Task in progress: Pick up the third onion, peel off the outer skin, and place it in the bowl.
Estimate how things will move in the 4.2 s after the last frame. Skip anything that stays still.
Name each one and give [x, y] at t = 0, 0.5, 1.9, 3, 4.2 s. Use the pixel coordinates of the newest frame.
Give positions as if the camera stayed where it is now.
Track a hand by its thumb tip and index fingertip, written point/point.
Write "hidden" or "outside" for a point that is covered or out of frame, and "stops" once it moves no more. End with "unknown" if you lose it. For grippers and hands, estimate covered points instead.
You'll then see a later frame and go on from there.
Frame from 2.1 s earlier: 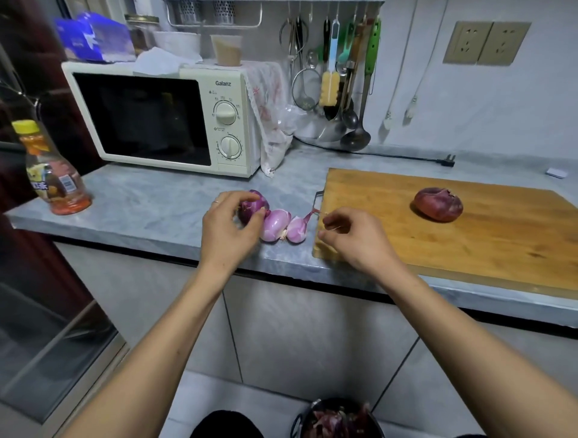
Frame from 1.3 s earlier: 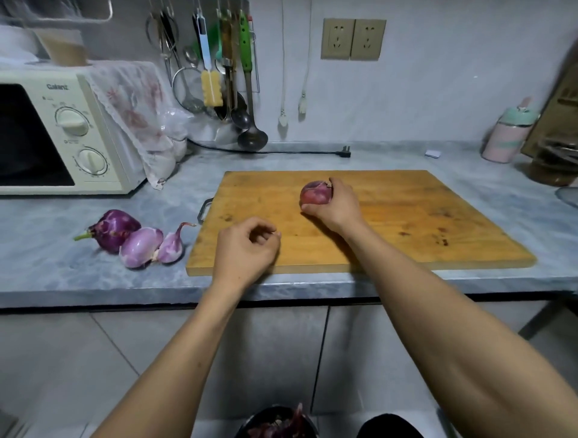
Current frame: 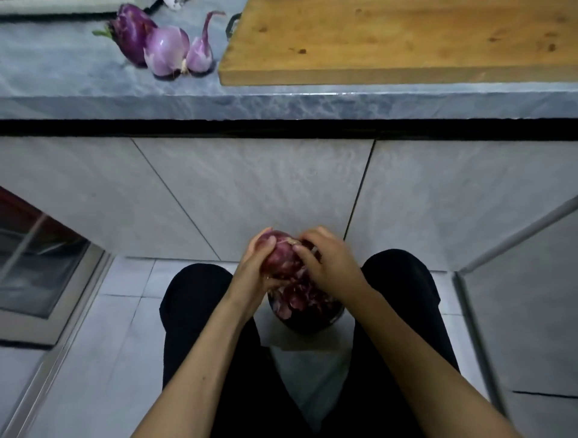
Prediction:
red onion with papery skin: [281, 254] [294, 251] [290, 257] [274, 255] [289, 255]
left hand: [280, 237]/[277, 229] [308, 257]/[301, 232] [297, 273]/[291, 236] [291, 259]/[277, 240] [307, 267]/[295, 233]
right hand: [295, 246]/[295, 245] [322, 243]/[324, 258] [315, 259]/[326, 264] [318, 262]/[332, 270] [309, 254]/[303, 244]

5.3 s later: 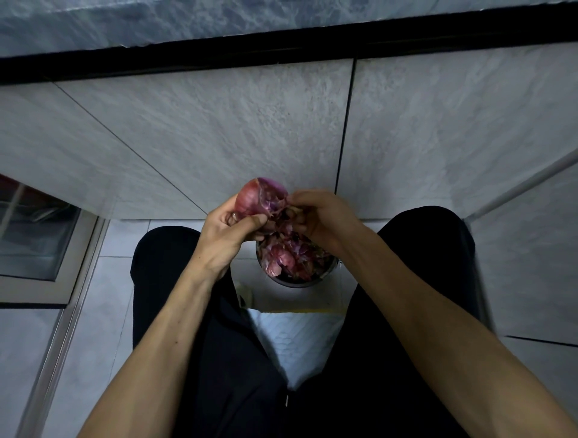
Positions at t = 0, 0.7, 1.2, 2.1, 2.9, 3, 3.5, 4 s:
red onion with papery skin: [262, 200] [257, 211] [250, 214] [268, 211] [258, 211] [260, 212] [256, 208] [229, 189]
left hand: [265, 218]/[267, 201] [263, 219]/[263, 211] [255, 216]/[254, 211] [270, 215]/[270, 198] [252, 203]/[259, 198] [253, 201]/[261, 198] [247, 202]/[258, 194] [244, 204]/[234, 175]
right hand: [286, 204]/[289, 210] [308, 200]/[310, 208] [300, 209]/[304, 217] [286, 207]/[289, 214] [293, 200]/[288, 200] [288, 206]/[279, 192] [273, 196]/[269, 186] [245, 187]/[252, 184]

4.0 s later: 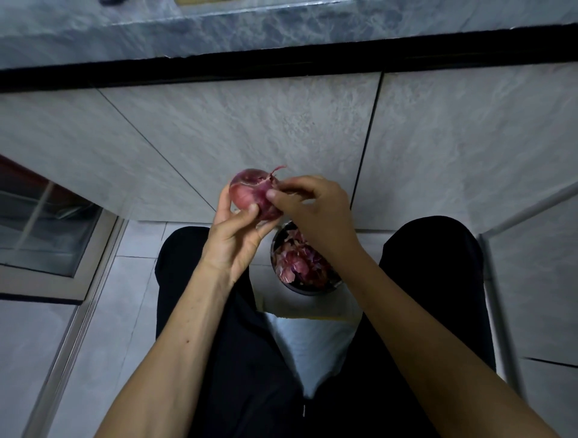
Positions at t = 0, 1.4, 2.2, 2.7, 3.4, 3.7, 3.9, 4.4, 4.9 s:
red onion with papery skin: [255, 192] [275, 210] [275, 216] [272, 223] [279, 222] [281, 218] stops
left hand: [270, 207]/[258, 180] [278, 208]/[283, 196] [276, 218]/[281, 205] [269, 220]/[276, 207] [280, 218]/[283, 205] [269, 210]/[279, 203] [272, 211]/[280, 204] [280, 216]/[271, 201] [277, 219]/[265, 209]
right hand: [272, 192]/[277, 189] [320, 207]/[315, 198] [341, 210]/[338, 210] [321, 223]/[328, 222] [292, 227]/[287, 205] [294, 219]/[294, 209] [296, 221]/[297, 219] [290, 223]/[293, 206] [296, 213]/[293, 218]

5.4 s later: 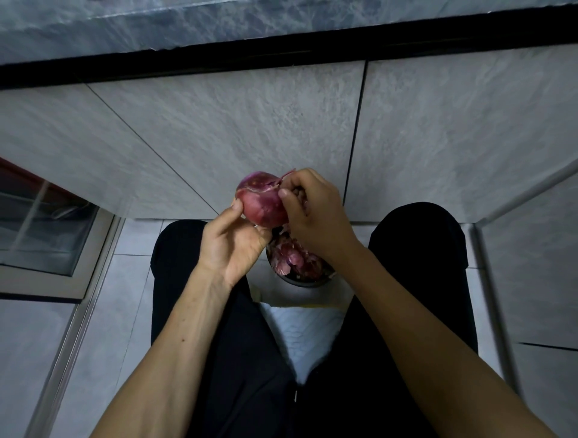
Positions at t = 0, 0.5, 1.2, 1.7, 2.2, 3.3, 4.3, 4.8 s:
red onion with papery skin: [263, 199] [259, 199] [255, 199] [253, 196] [241, 192] [259, 205] [261, 204] [264, 205]
left hand: [251, 198]/[271, 189] [252, 200]/[262, 187] [249, 201]/[259, 188] [244, 199]/[257, 186] [229, 194]/[239, 186] [245, 210]/[261, 198] [255, 205]/[261, 192] [259, 206]/[264, 192]
right hand: [287, 191]/[287, 193] [290, 191]/[289, 195] [279, 194]/[280, 197] [284, 208]/[285, 212] [301, 206]/[309, 216] [280, 196]/[281, 221] [274, 213]/[273, 211] [281, 217]/[275, 213]

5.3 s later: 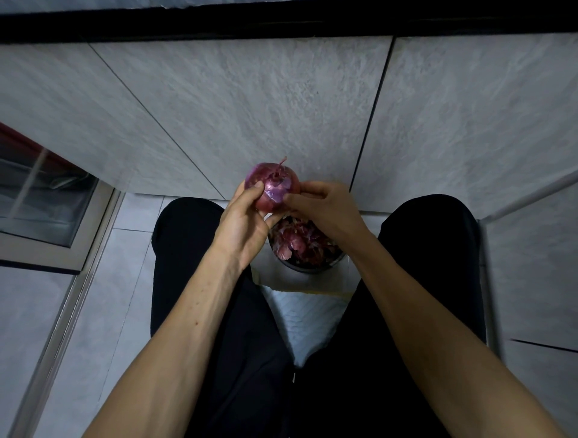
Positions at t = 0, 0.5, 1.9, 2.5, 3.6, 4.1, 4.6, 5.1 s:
red onion with papery skin: [273, 187] [272, 187] [267, 181] [271, 183] [272, 202] stops
left hand: [264, 186]/[272, 176] [275, 191]/[263, 172] [256, 183]/[271, 176] [256, 186]/[271, 180] [263, 199]/[269, 198] [268, 195]/[275, 189] stops
right hand: [285, 198]/[284, 191] [295, 199]/[298, 211] [295, 186]/[298, 187] [314, 186]/[313, 193] [315, 209]/[323, 211] [292, 199]/[298, 194] [294, 205]/[310, 220] [307, 197]/[303, 206]

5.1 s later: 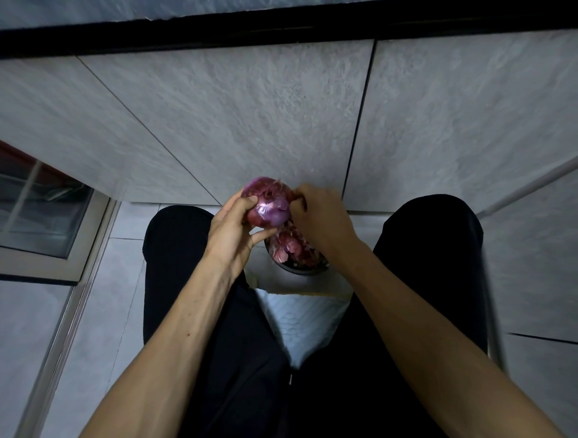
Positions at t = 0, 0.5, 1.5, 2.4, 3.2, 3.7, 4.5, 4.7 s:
left hand: [257, 201]/[262, 192] [255, 196]/[259, 182] [254, 193]/[262, 186] [253, 195]/[263, 188] [277, 202]/[265, 188] [258, 194]/[259, 192] [264, 196]/[266, 198] [263, 196]/[266, 196]
right hand: [298, 200]/[295, 208] [287, 193]/[287, 194] [304, 189]/[300, 195] [310, 177]/[303, 187] [295, 192]/[293, 199] [308, 191]/[303, 198] [295, 195]/[281, 199] [278, 200]/[280, 205]

